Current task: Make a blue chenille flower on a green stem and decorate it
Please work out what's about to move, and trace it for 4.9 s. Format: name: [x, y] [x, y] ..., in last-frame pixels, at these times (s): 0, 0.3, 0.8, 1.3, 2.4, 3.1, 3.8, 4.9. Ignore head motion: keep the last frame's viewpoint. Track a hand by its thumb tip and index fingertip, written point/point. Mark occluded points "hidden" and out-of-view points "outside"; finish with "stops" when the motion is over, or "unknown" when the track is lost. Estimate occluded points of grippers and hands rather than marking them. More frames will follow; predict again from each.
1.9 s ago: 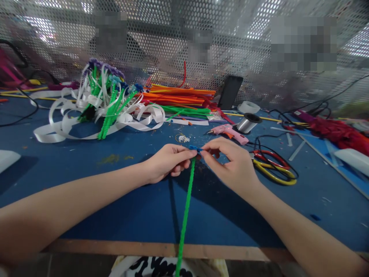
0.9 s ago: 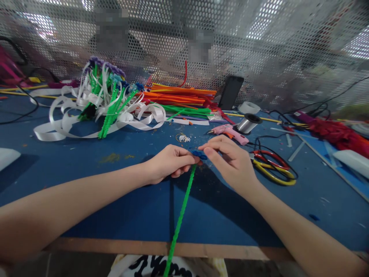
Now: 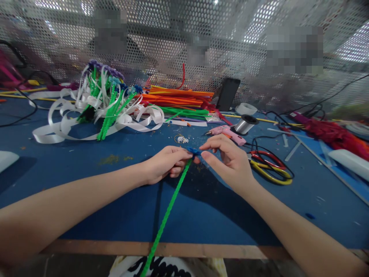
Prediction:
blue chenille flower on green stem: [171, 204] [180, 202] [221, 194] [219, 137] [190, 148] [188, 146] stops
left hand: [194, 155]/[195, 163] [197, 154]/[195, 162] [189, 139]/[192, 144] [181, 137]/[181, 135] [188, 162]/[203, 156] [184, 154]/[191, 156] [186, 156]/[199, 155] [187, 158]/[197, 157]
right hand: [203, 153]/[201, 152] [204, 151]/[203, 153] [218, 146]/[213, 156] [219, 141]/[210, 135] [211, 162]/[206, 162] [200, 159]/[199, 158] [207, 155]/[203, 153] [202, 158]/[200, 156]

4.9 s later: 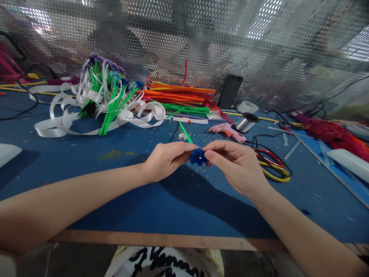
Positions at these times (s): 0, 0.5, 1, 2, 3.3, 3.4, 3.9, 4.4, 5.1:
left hand: [189, 153]/[198, 153] [187, 152]/[192, 158] [188, 150]/[193, 153] [189, 151]/[196, 150] [190, 157]/[193, 157] [190, 156]/[192, 157] [188, 154]/[196, 153] stops
right hand: [204, 154]/[202, 152] [201, 153]/[201, 157] [212, 149]/[208, 148] [208, 157]/[207, 159] [207, 160]/[210, 163] [208, 159]/[209, 163] [208, 159]/[207, 158] [205, 160]/[204, 159] [208, 157]/[208, 162]

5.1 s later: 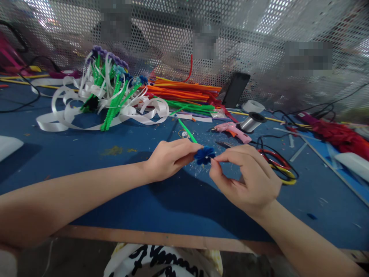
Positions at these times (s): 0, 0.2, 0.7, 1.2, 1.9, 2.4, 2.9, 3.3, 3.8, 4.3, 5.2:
right hand: [215, 158]/[216, 163] [216, 160]/[219, 164] [220, 167]/[224, 169] [215, 161]/[212, 157] [217, 164]/[210, 154] [224, 161]/[218, 160] [237, 153]/[235, 158] [249, 142]/[248, 158] [223, 145]/[223, 144] [219, 157]/[214, 154] [214, 159]/[214, 165]

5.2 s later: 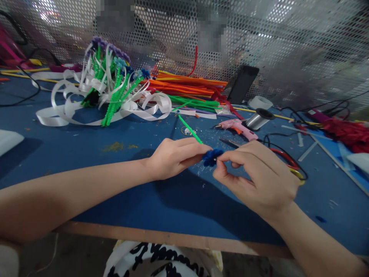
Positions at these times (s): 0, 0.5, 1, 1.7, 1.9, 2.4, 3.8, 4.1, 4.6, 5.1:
left hand: [202, 157]/[211, 153] [201, 155]/[211, 153] [199, 153]/[210, 150] [199, 149]/[210, 147] [198, 149]/[209, 147] [198, 149]/[208, 147] [199, 149]/[211, 150] [200, 151]/[211, 151] [200, 155]/[212, 156] [199, 155]/[212, 156]
right hand: [220, 158]/[221, 164] [251, 150]/[262, 158] [258, 163]/[268, 176] [228, 149]/[224, 153] [216, 167]/[211, 172] [209, 186]/[204, 191] [224, 147]/[218, 143] [213, 159]/[216, 150] [212, 164]/[215, 156] [216, 161]/[222, 145]

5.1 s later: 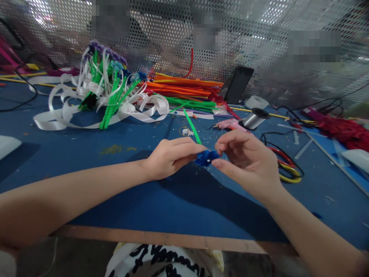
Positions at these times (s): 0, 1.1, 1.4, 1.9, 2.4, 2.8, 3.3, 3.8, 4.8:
blue chenille flower on green stem: [198, 139] [198, 139] [196, 139] [197, 140] [197, 138] [195, 134] [196, 132] [197, 133] [198, 138]
left hand: [196, 155]/[208, 155] [196, 155]/[208, 155] [197, 157]/[209, 156] [197, 159]/[208, 158] [195, 154]/[207, 154] [194, 150]/[205, 149] [191, 145]/[201, 145] [193, 145]/[204, 147] [194, 151]/[206, 153]
right hand: [212, 160]/[217, 145] [213, 164]/[209, 165] [213, 163]/[211, 166] [214, 162]/[214, 167] [228, 158]/[233, 162] [234, 145]/[248, 145] [228, 136]/[225, 129] [211, 144]/[211, 144] [209, 159]/[209, 151]

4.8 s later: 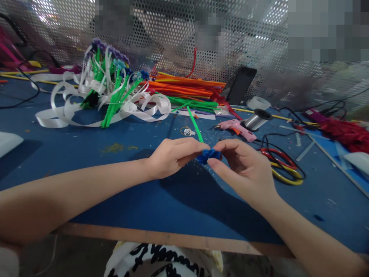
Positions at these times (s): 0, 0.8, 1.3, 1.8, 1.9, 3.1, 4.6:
blue chenille flower on green stem: [201, 138] [215, 150] [223, 121] [179, 147] [173, 150] [177, 135] [177, 135]
white paper strip: [197, 115] [197, 115] [197, 115] [197, 115] [197, 115] [199, 116] [195, 139]
left hand: [197, 151]/[209, 153] [202, 168]/[224, 167] [200, 133]/[202, 137] [187, 147]/[178, 143] [181, 149]/[173, 146] [209, 120]/[206, 118] [205, 148]/[202, 153]
right hand: [211, 160]/[212, 152] [211, 152]/[206, 161] [232, 136]/[227, 151] [218, 144]/[214, 155] [217, 145]/[214, 156] [220, 144]/[215, 157] [237, 131]/[233, 136]

